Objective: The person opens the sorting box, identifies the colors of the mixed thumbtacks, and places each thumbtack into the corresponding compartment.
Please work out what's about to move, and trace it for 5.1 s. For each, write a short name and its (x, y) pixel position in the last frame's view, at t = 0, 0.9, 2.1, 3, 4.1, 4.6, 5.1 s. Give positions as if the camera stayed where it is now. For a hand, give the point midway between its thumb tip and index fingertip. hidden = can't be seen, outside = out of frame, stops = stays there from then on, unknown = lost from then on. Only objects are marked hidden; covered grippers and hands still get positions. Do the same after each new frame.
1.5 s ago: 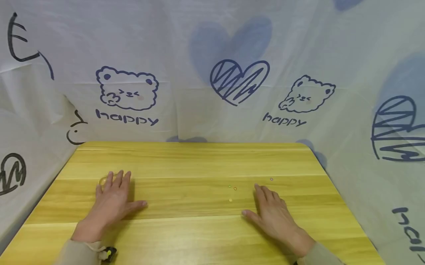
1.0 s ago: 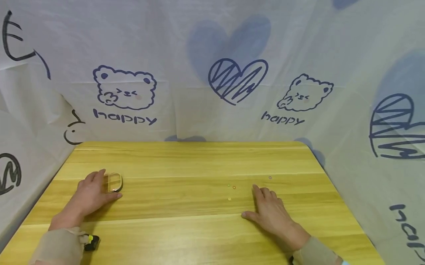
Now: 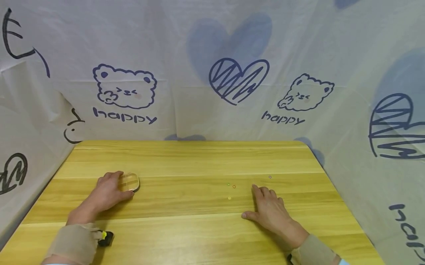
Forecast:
yellow sorting box with clear hinged lid: (129, 183) (172, 192) (208, 199) (204, 198) stops
left hand: (132, 180) (172, 188) (206, 195) (201, 196) stops
right hand: (244, 195) (243, 196) (211, 192) (205, 193) stops

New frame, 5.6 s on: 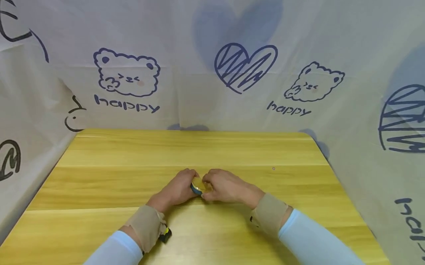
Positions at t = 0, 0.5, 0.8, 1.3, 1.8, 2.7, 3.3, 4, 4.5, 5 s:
right hand: (202, 188) (203, 186) (204, 183) (205, 184) (205, 185) (207, 176) (212, 166) (219, 158) (241, 162) (246, 167)

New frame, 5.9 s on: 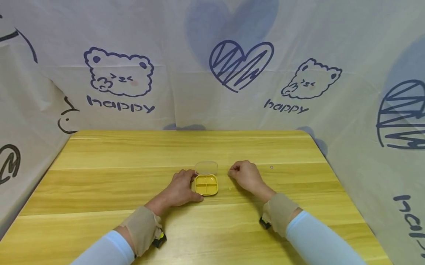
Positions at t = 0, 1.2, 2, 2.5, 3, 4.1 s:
purple thumbtack: (272, 167) hidden (266, 163) (250, 167) (244, 165) (244, 167)
right hand: (227, 171) (267, 165) (264, 159) (247, 165) (241, 165) (240, 167)

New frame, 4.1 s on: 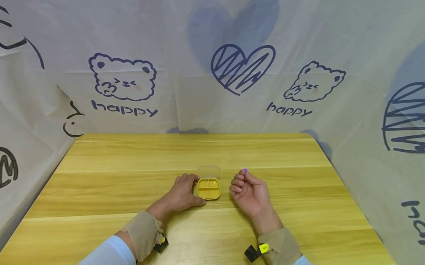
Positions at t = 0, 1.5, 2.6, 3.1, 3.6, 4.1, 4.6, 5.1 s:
purple thumbtack: (245, 171) (242, 171) (209, 180) hidden hidden hidden hidden (203, 186)
right hand: (242, 170) (240, 171) (209, 177) (206, 179) (205, 180) (206, 182) (205, 181) (209, 179)

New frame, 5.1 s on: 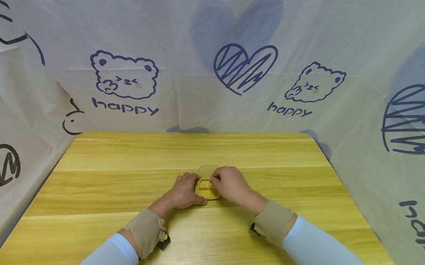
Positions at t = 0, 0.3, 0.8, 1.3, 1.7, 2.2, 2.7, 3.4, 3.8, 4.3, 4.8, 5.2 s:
yellow thumbtack: hidden (233, 192) (233, 192) (233, 192) (233, 192) hidden hidden hidden (235, 184) (234, 177) (239, 169) (241, 168)
right hand: (210, 178) (228, 171) (239, 173) (234, 186) (233, 188) (233, 189) (233, 188) (234, 186) (233, 180) (232, 177) (239, 169) (239, 168)

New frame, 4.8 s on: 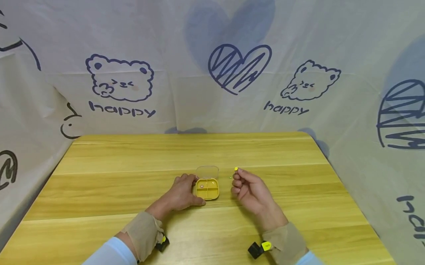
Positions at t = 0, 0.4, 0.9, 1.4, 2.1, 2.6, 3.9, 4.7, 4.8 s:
yellow thumbtack: (236, 169) (238, 167) (240, 167) (241, 167) (235, 168) (231, 169) (213, 182) stops

